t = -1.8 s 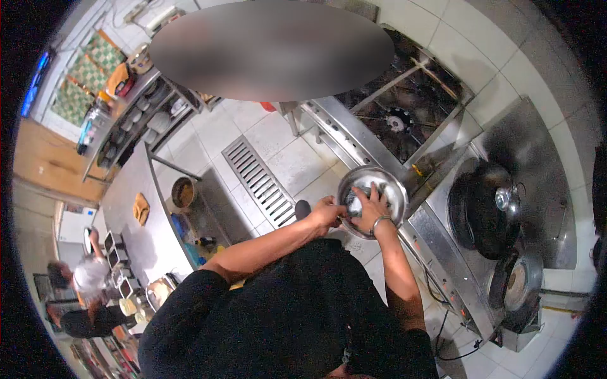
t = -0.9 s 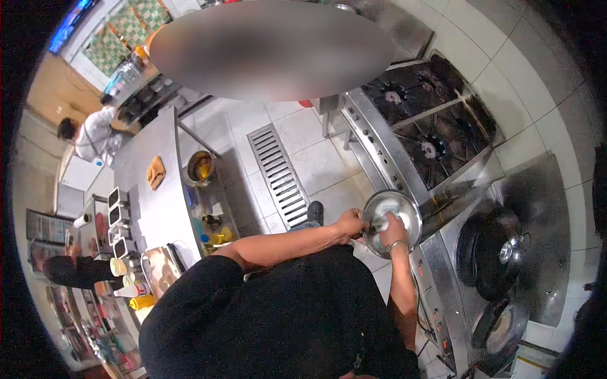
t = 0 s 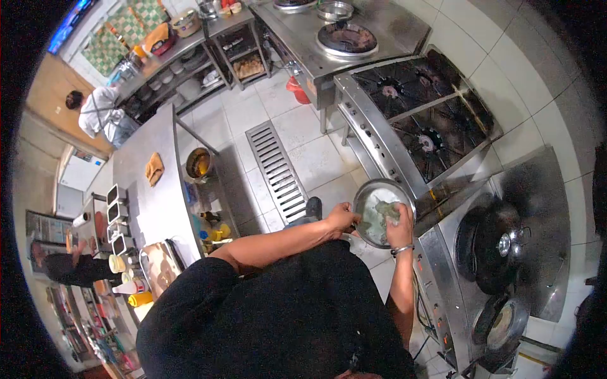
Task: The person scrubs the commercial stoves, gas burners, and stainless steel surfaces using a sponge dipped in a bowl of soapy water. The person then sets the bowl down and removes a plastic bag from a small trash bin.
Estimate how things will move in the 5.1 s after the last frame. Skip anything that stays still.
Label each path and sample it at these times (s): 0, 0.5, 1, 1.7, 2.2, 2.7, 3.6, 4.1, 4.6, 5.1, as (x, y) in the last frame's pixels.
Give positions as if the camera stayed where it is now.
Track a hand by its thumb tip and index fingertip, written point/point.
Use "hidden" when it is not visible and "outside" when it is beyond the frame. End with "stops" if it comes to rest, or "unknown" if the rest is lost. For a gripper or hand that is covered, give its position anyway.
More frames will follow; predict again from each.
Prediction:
stainless steel bowl: (382, 213) (381, 200) (342, 168) (274, 127) (266, 133) (291, 149) (294, 137) (278, 129) (284, 147) (273, 168)
green scouring sponge: (388, 211) (394, 206) (405, 174) (350, 85) (356, 95) (360, 99) (368, 106) (343, 78) (392, 156) (333, 83)
left hand: (362, 217)/(356, 214) (359, 206)/(356, 200) (319, 175)/(321, 169) (260, 141)/(257, 144) (253, 150)/(251, 153) (276, 167)/(274, 167) (276, 151)/(274, 145) (263, 140)/(261, 137) (271, 162)/(270, 159) (264, 183)/(261, 180)
right hand: (388, 221)/(397, 205) (394, 217)/(410, 198) (405, 179)/(416, 164) (351, 91)/(350, 78) (354, 103)/(356, 91) (412, 175)/(412, 165) (368, 109)/(367, 100) (347, 85)/(345, 76) (397, 167)/(382, 154) (339, 91)/(329, 86)

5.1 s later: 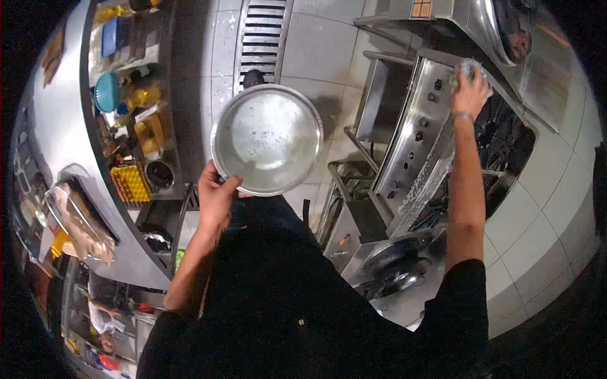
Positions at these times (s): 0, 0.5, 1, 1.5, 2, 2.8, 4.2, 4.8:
stainless steel bowl: (267, 140) (245, 134) (240, 131) (246, 134) (258, 154) (300, 107) (438, 193) (446, 217)
green scouring sponge: (469, 73) (455, 76) (407, 176) (409, 177) (427, 150) (485, 113) (440, 187) (430, 261)
left hand: (238, 179)/(234, 160) (221, 175)/(217, 159) (214, 169)/(210, 153) (218, 173)/(213, 154) (226, 191)/(221, 174) (250, 147)/(248, 124) (419, 186)/(425, 176) (436, 213)/(441, 204)
right hand: (462, 89)/(461, 68) (439, 90)/(441, 82) (389, 167)/(391, 162) (395, 190)/(399, 184) (419, 154)/(420, 151) (475, 119)/(489, 116) (425, 194)/(441, 183) (424, 261)/(430, 266)

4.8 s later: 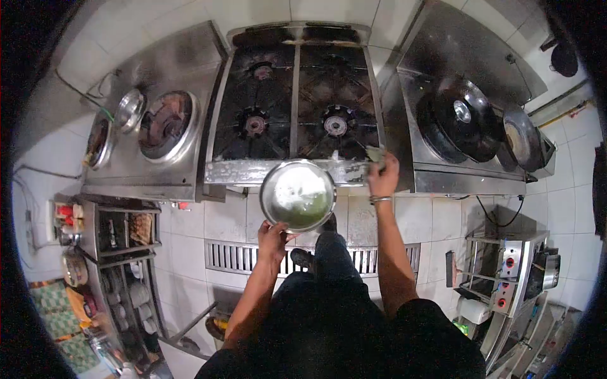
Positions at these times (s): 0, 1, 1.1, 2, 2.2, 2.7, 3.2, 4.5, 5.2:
stainless steel bowl: (298, 195) (255, 198) (255, 198) (238, 206) (235, 206) (217, 254) (215, 278) (229, 248) (231, 270)
green scouring sponge: (377, 156) (369, 55) (369, 54) (375, 82) (381, 116) (384, 156) (293, 171) (297, 59) (294, 79)
left hand: (286, 223)/(280, 219) (260, 226)/(251, 222) (256, 225)/(251, 223) (240, 233)/(241, 231) (236, 235)/(235, 231) (215, 286)/(217, 283) (224, 310)/(218, 301) (242, 267)/(246, 263) (246, 291)/(245, 286)
right hand: (377, 166)/(384, 152) (363, 47)/(366, 46) (366, 52)/(368, 50) (380, 83)/(378, 77) (388, 117)/(386, 110) (387, 165)/(389, 153) (300, 184)/(291, 171) (299, 57)/(299, 54) (298, 79)/(300, 77)

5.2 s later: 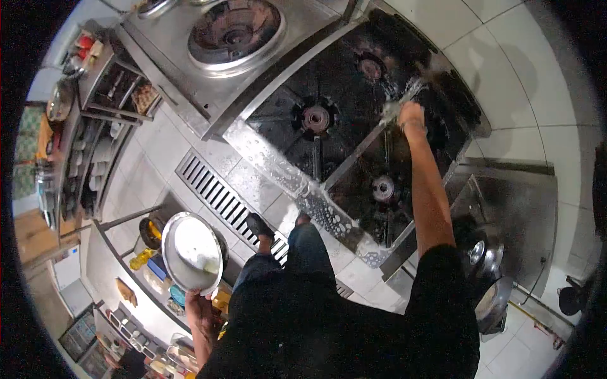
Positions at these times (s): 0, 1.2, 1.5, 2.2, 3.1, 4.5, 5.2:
stainless steel bowl: (193, 253) (160, 261) (168, 268) (188, 272) (179, 269) (181, 180) (188, 175)
green scouring sponge: (394, 112) (327, 186) (414, 142) (371, 144) (352, 150) (183, 191) (306, 45)
left hand: (197, 286)/(197, 274) (164, 293)/(165, 279) (176, 301)/(175, 292) (199, 305)/(196, 293) (189, 302)/(185, 293) (173, 207)/(171, 204) (173, 209)/(170, 198)
right hand: (397, 117)/(400, 115) (332, 187)/(335, 184) (410, 143)/(413, 145) (381, 148)/(384, 143) (347, 159)/(352, 159) (196, 186)/(191, 172) (306, 47)/(312, 48)

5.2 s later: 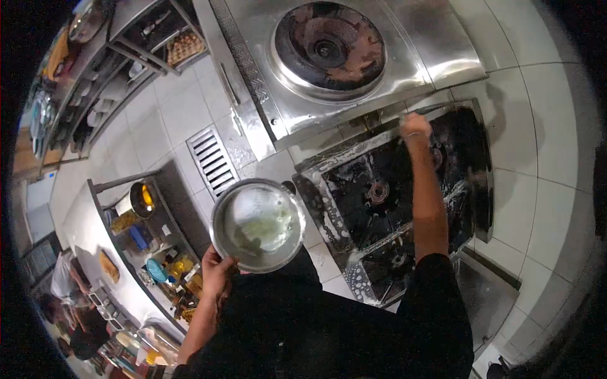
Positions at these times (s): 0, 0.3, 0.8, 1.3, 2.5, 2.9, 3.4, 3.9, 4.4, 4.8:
stainless steel bowl: (257, 226) (232, 234) (214, 250) (206, 255) (206, 248) (204, 252) (195, 262) (185, 271) (215, 271) (254, 252)
green scouring sponge: (406, 120) (359, 142) (364, 127) (428, 106) (390, 117) (365, 127) (404, 114) (321, 185) (211, 277) (257, 253)
left hand: (235, 259)/(230, 245) (216, 270)/(210, 256) (207, 285)/(199, 271) (201, 287)/(194, 274) (203, 275)/(197, 268) (199, 280)/(192, 274) (196, 297)/(189, 284) (181, 300)/(177, 294) (206, 288)/(205, 284) (246, 266)/(243, 262)
right hand: (406, 123)/(408, 127) (363, 145)/(363, 143) (370, 131)/(368, 127) (412, 112)/(412, 108) (387, 117)/(386, 116) (364, 127)/(364, 127) (403, 117)/(407, 116) (265, 196)/(269, 185) (211, 285)/(215, 272) (259, 261)/(255, 244)

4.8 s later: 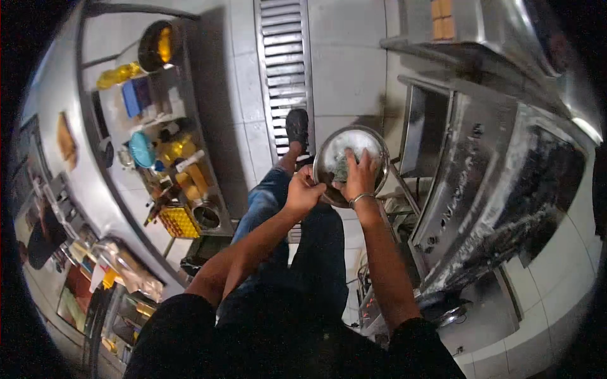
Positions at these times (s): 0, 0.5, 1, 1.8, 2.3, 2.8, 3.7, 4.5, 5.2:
stainless steel bowl: (351, 166) (364, 147) (364, 136) (359, 124) (359, 124) (361, 133) (419, 288) (470, 353) (537, 321)
green scouring sponge: (343, 169) (411, 156) (414, 131) (416, 99) (419, 98) (421, 124) (412, 263) (461, 367) (536, 337)
left hand: (325, 186)/(322, 178) (344, 156)/(343, 145) (345, 145)/(345, 135) (341, 133)/(341, 124) (339, 135)/(339, 125) (340, 142)/(340, 136) (370, 302)/(379, 292) (450, 363)/(457, 356) (533, 321)/(535, 317)
right hand: (339, 183)/(347, 152) (403, 150)/(414, 149) (423, 107)/(436, 107) (413, 105)/(426, 106) (418, 95)/(429, 94) (408, 170)/(407, 167) (389, 276)/(405, 259) (447, 373)/(471, 362) (531, 348)/(539, 341)

